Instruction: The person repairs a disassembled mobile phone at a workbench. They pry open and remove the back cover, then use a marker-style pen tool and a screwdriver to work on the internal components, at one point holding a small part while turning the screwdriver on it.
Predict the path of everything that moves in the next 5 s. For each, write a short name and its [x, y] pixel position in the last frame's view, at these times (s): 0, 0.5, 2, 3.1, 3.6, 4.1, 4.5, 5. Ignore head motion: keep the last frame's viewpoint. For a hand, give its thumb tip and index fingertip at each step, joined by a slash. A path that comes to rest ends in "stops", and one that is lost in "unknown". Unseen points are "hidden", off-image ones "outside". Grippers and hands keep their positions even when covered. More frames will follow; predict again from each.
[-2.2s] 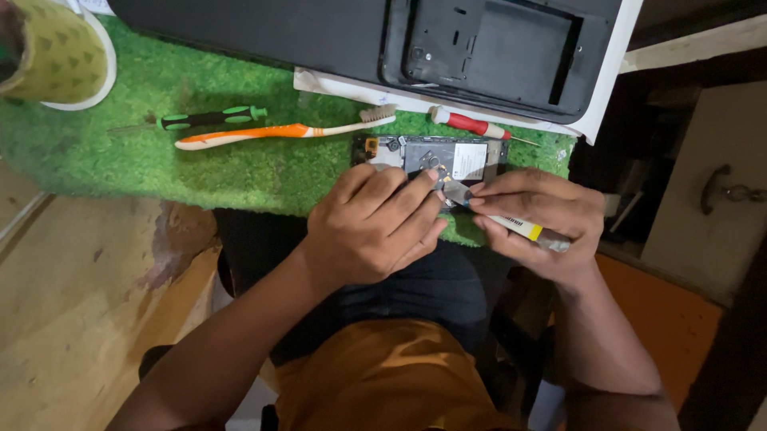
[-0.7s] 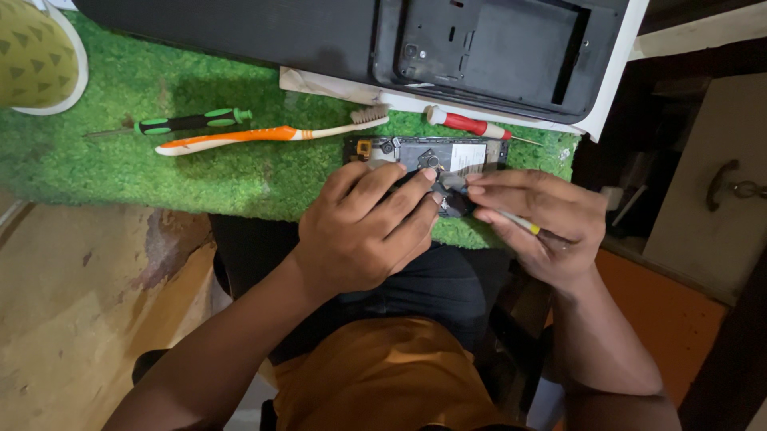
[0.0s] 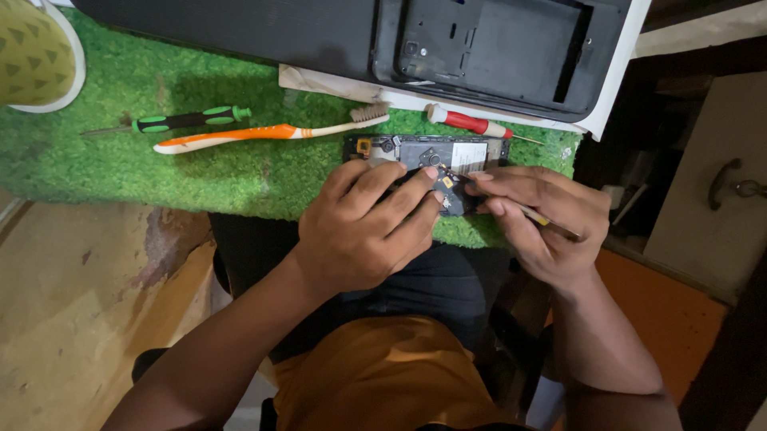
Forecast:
right hand: [491, 193]/[487, 176] [507, 187]/[500, 174] [510, 184]/[517, 173] stops

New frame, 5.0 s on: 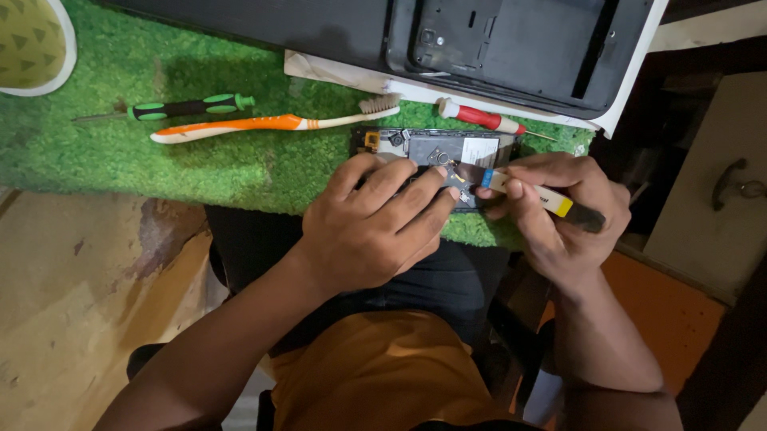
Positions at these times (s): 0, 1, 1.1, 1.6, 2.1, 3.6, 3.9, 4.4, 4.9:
right hand: [516, 179]/[523, 171] [518, 176]/[526, 170] [518, 177]/[526, 172] [509, 191]/[517, 180] [497, 202]/[510, 185] [494, 205]/[505, 191] [492, 204]/[505, 191] [501, 205]/[519, 193] [509, 199]/[562, 170]

